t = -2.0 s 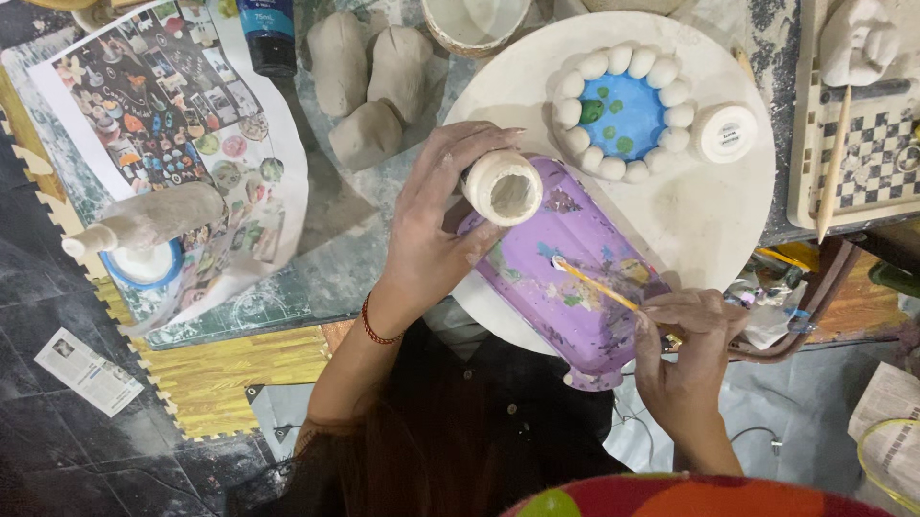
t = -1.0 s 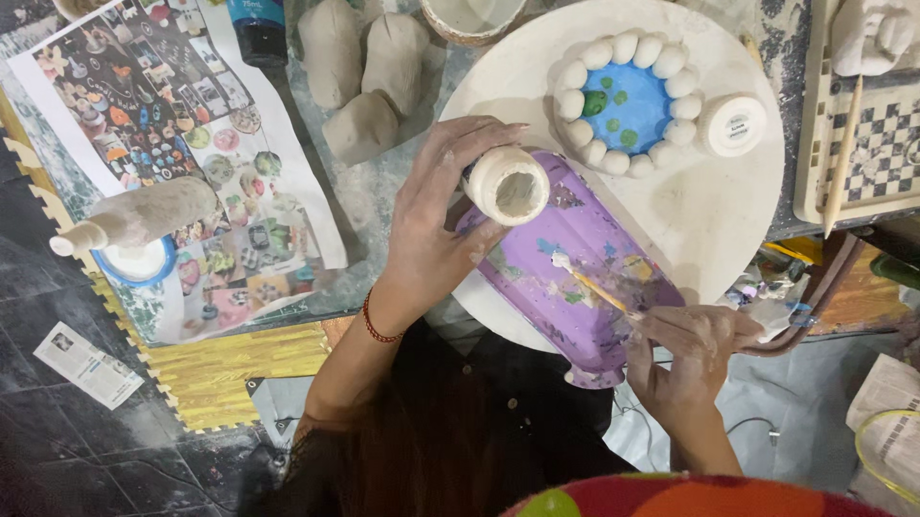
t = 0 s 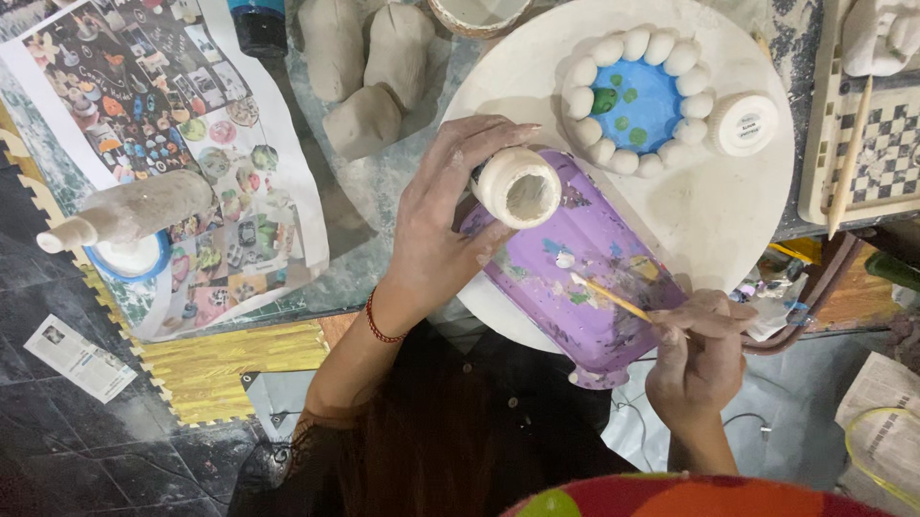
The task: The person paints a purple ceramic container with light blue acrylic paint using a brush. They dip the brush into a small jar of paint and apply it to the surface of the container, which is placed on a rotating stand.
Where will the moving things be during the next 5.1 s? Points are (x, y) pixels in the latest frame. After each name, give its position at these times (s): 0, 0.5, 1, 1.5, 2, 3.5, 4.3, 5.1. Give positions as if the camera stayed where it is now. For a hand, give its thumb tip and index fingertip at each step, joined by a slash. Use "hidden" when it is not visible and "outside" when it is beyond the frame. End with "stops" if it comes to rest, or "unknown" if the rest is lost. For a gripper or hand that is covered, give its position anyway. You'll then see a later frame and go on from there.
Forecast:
small white paint jar: (517, 188) (519, 189) (522, 189) (521, 189) (524, 187) (520, 224) (500, 214) (515, 231)
yellow-handled paintbrush: (637, 312) (646, 314) (634, 305) (633, 306) (662, 312) (614, 282) (711, 341) (567, 306)
left hand: (532, 224)/(521, 132) (534, 224)/(521, 134) (532, 225)/(522, 141) (535, 225)/(519, 142) (536, 223)/(520, 140) (530, 233)/(539, 171) (526, 236)/(513, 160) (532, 242)/(536, 178)
right hand: (667, 320)/(672, 316) (674, 323)/(680, 318) (655, 316)/(664, 314) (644, 314)/(658, 315) (679, 323)/(690, 321) (606, 285)/(624, 282) (774, 357)/(752, 350) (572, 328)/(577, 322)

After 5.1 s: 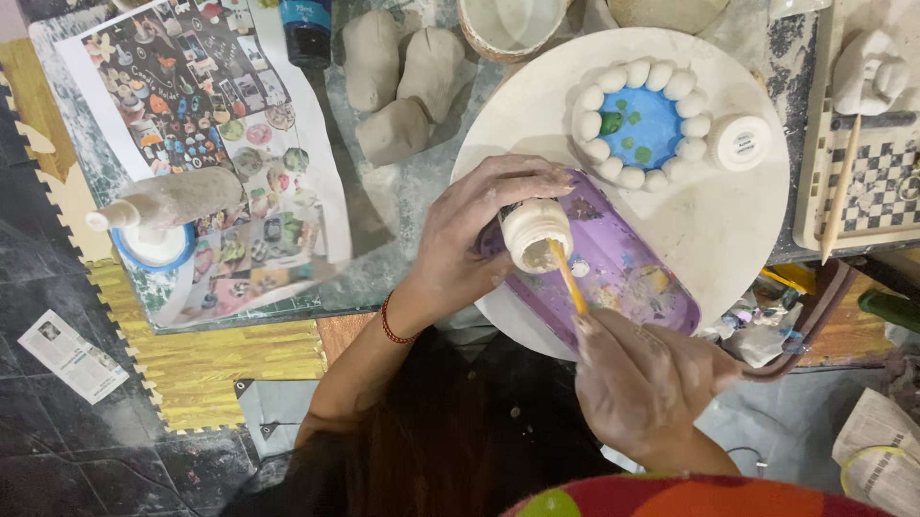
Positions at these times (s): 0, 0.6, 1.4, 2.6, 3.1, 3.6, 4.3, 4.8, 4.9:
small white paint jar: (536, 233) (539, 229) (530, 190) (537, 202) (537, 204) stops
yellow-handled paintbrush: (581, 307) (660, 313) (638, 323) (630, 325) (637, 324) (643, 324) (639, 324) (646, 325) (648, 327)
left hand: (550, 245)/(560, 183) (548, 240)/(562, 181) (552, 225)/(541, 151) (557, 233)/(544, 160) stops
right hand: (585, 328)/(590, 322) (697, 333)/(706, 324) (663, 345)/(664, 339) (634, 339)/(640, 330) (641, 340)/(646, 326) (647, 336)/(654, 327) (642, 338)/(645, 326) (647, 335)/(653, 326) (656, 335)/(662, 328)

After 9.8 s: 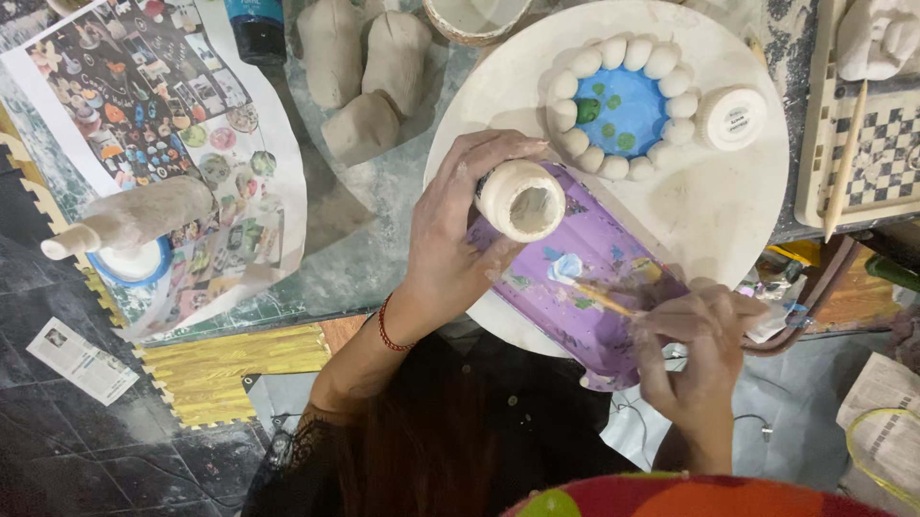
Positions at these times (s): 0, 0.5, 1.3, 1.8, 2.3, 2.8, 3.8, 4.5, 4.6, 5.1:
right hand: (642, 318)/(652, 318) (645, 319)/(655, 317) (632, 317)/(644, 318) (633, 319)/(644, 319) (636, 314)/(650, 313) (635, 316)/(646, 308) (640, 315)/(650, 307) (625, 325)/(636, 312) (631, 320)/(642, 310) (624, 325)/(635, 319)

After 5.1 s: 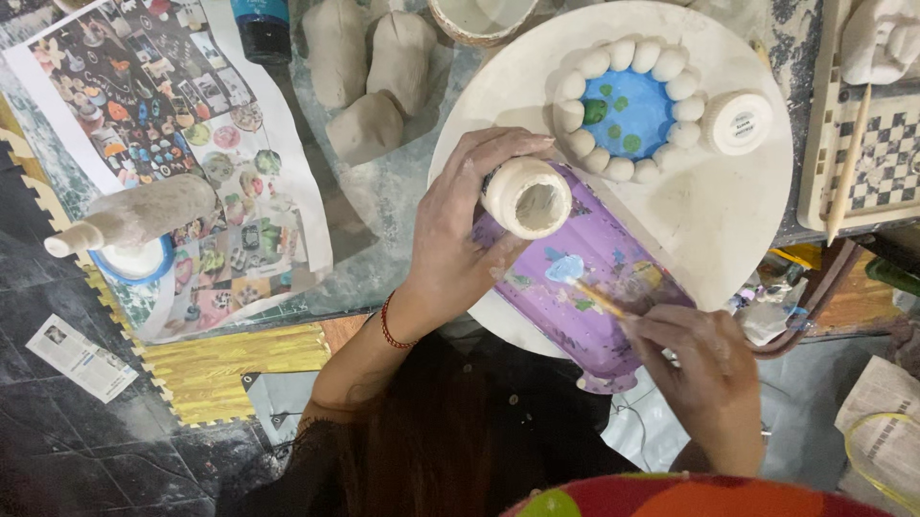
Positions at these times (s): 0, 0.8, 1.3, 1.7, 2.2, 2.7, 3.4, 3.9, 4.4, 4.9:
right hand: (626, 326)/(637, 320) (626, 321)/(635, 311) (624, 331)/(636, 321) (628, 325)/(642, 315) (627, 329)/(639, 318) (616, 339)/(628, 321) (613, 342)/(627, 329) (620, 341)/(635, 327) (621, 351)/(628, 332) (617, 359)/(626, 338)

